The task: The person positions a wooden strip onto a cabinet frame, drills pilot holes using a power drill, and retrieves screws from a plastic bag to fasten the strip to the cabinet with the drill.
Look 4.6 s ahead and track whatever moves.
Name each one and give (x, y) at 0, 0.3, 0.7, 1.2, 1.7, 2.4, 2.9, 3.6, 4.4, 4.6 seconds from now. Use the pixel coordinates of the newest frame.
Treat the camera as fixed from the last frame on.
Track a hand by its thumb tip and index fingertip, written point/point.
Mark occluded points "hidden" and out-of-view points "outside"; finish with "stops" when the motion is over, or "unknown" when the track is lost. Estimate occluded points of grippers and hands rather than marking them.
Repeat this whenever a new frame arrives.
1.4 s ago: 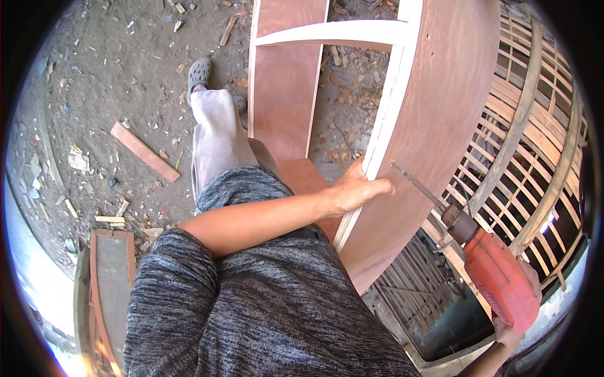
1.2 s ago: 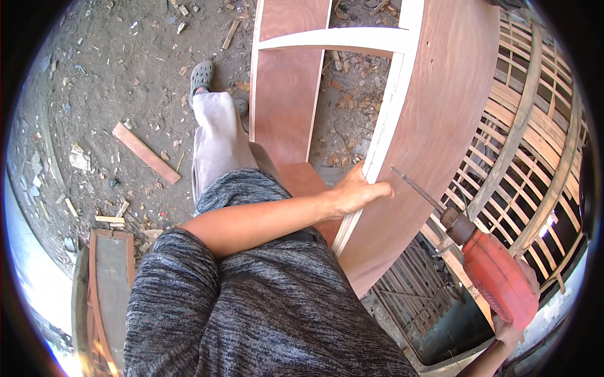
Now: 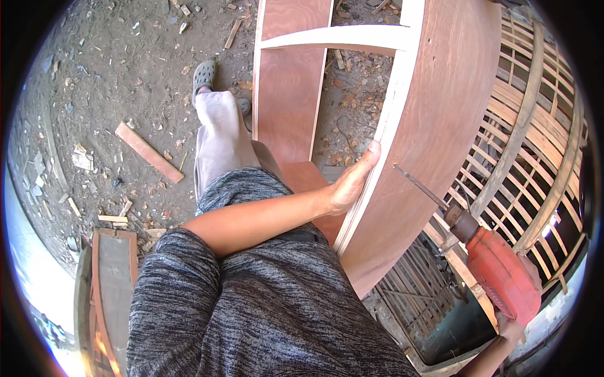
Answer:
left hand: (374, 140)/(402, 146) (375, 141)/(403, 147) (376, 143)/(402, 146) (377, 141)/(402, 147) (377, 142)/(403, 147) (388, 192)/(400, 175) (391, 192)/(400, 169) (392, 190)/(401, 169) (377, 141)/(403, 142) (378, 142)/(402, 142)
right hand: (513, 283)/(522, 259) (503, 296)/(520, 261) (506, 292)/(520, 260) (501, 298)/(522, 261) (505, 293)/(522, 261) (507, 301)/(524, 274) (506, 298)/(523, 272) (505, 302)/(524, 275) (506, 290)/(523, 261) (504, 288)/(521, 261)

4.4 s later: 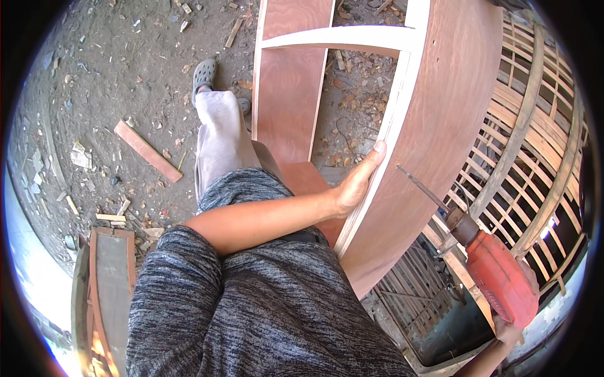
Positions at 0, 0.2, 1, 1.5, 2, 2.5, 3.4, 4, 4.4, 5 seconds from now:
red power drill: (493, 269) (492, 268) (492, 269) (493, 270) (490, 264) (488, 264) (485, 262) (479, 267) (482, 262) (485, 257)
left hand: (380, 141)/(404, 143) (380, 143)/(403, 143) (389, 195)/(398, 172) (388, 194)/(399, 173) (390, 195)/(400, 173) stops
right hand: (507, 290)/(523, 261) (505, 288)/(520, 262) (510, 292)/(518, 264) (506, 297)/(524, 263) (501, 292)/(522, 261) (496, 296)/(515, 267) (497, 299)/(521, 253) (509, 272)/(513, 252) (503, 282)/(516, 247) (509, 275)/(523, 241)

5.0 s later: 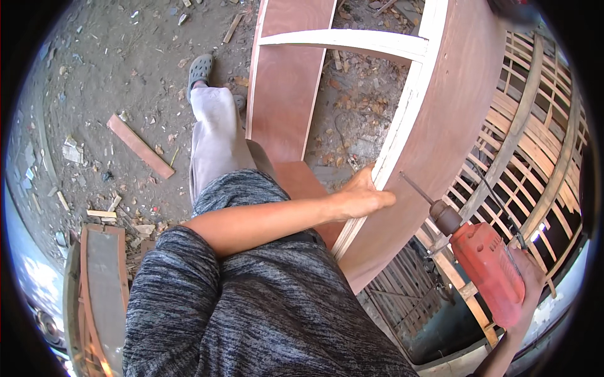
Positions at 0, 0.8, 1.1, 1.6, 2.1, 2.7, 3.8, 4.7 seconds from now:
red power drill: (480, 261) (483, 256) (482, 256) (484, 250) (490, 272) (432, 261) (419, 197) (424, 205)
long pale wooden strip: (360, 205) (362, 201) (362, 203) (363, 206) (363, 204) (358, 213) (372, 198) (367, 158)
left hand: (395, 199)/(398, 182) (382, 154)/(388, 142) (385, 157)/(390, 141) (386, 150)/(401, 153) (388, 152)/(389, 162) (381, 157)/(380, 155) (421, 105)/(407, 66) (412, 80)/(387, 72)
right hand: (504, 278)/(517, 247) (497, 284)/(514, 248) (496, 287)/(513, 248) (494, 298)/(515, 245) (508, 302)/(527, 268) (476, 280)/(466, 267) (444, 208)/(458, 185) (226, 303)/(247, 306)

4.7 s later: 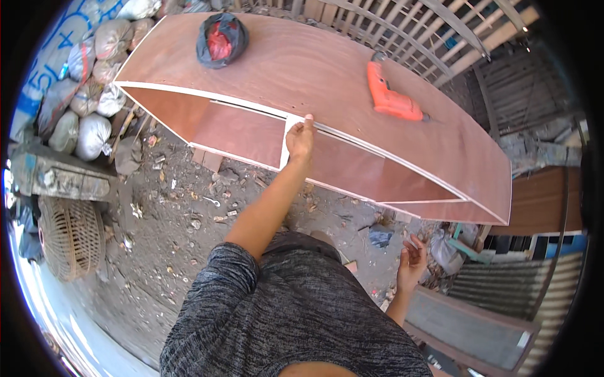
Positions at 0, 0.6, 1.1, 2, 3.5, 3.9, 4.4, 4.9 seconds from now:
long pale wooden strip: (354, 142) (404, 161) (425, 174) (433, 177) (452, 189) stops
left hand: (310, 116)/(307, 123) (414, 179)/(399, 175) (457, 175)/(445, 181) (456, 176)/(454, 181) (450, 188)/(469, 179) stops
right hand: (405, 250)/(413, 239) (372, 330)/(383, 324) (375, 341)/(384, 338) (424, 306)/(431, 302) (462, 200)/(460, 183) (463, 200)/(464, 182) (458, 193)/(459, 177) (460, 195)/(459, 180)

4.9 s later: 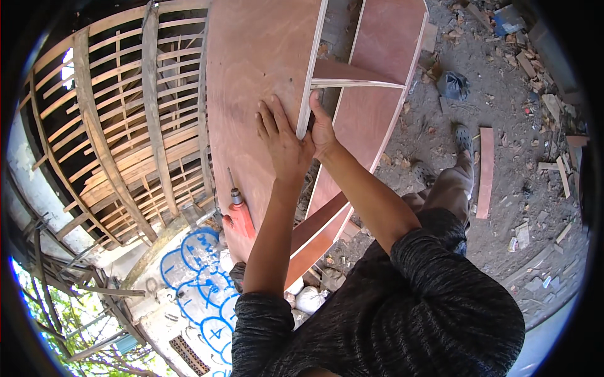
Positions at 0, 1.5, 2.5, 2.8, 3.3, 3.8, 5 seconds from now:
long pale wooden strip: (303, 134) (310, 150) (296, 150) (295, 149) (312, 163) (297, 171) (282, 189)
left hand: (303, 131)/(273, 99) (307, 128)/(278, 101) (259, 156)/(296, 138) (253, 161)/(296, 142) (371, 230)/(373, 225) (447, 275)/(452, 271) (423, 281)/(421, 279)
right hand: (317, 93)/(292, 92) (281, 103)/(286, 99) (288, 99)/(312, 98) (287, 99)/(313, 97) (288, 96)/(310, 93) (288, 73)/(300, 68) (513, 180)/(514, 176)

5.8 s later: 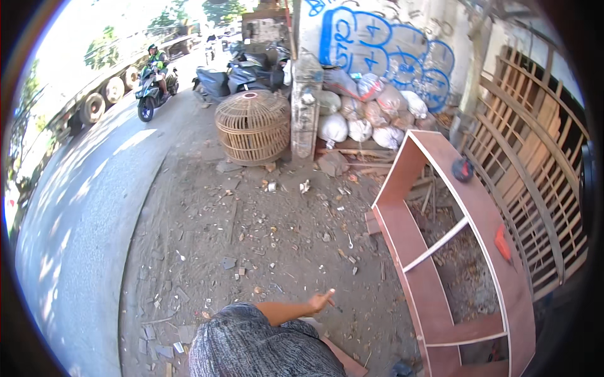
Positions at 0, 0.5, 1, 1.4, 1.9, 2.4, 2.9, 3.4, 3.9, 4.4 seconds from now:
blue-gray plastic bag: (402, 369) (402, 369) (402, 369) (402, 369) (402, 369) (402, 369) (402, 369) (414, 371) (479, 353) (520, 244)
left hand: (334, 291)/(333, 305) (332, 372)/(350, 373) outside (370, 332)/(366, 322) (422, 256)/(420, 255) (400, 289)/(395, 289) (404, 273)/(398, 267) (415, 296)/(409, 290) (443, 319)/(442, 317) (484, 241)/(486, 235)
right hand: (384, 362)/(379, 360) (359, 334)/(355, 323) outside outside (412, 347)/(411, 346) (381, 366)/(379, 369) (402, 368)/(401, 373) (405, 376)/outside (476, 365)/(479, 363) (531, 249)/(535, 248)

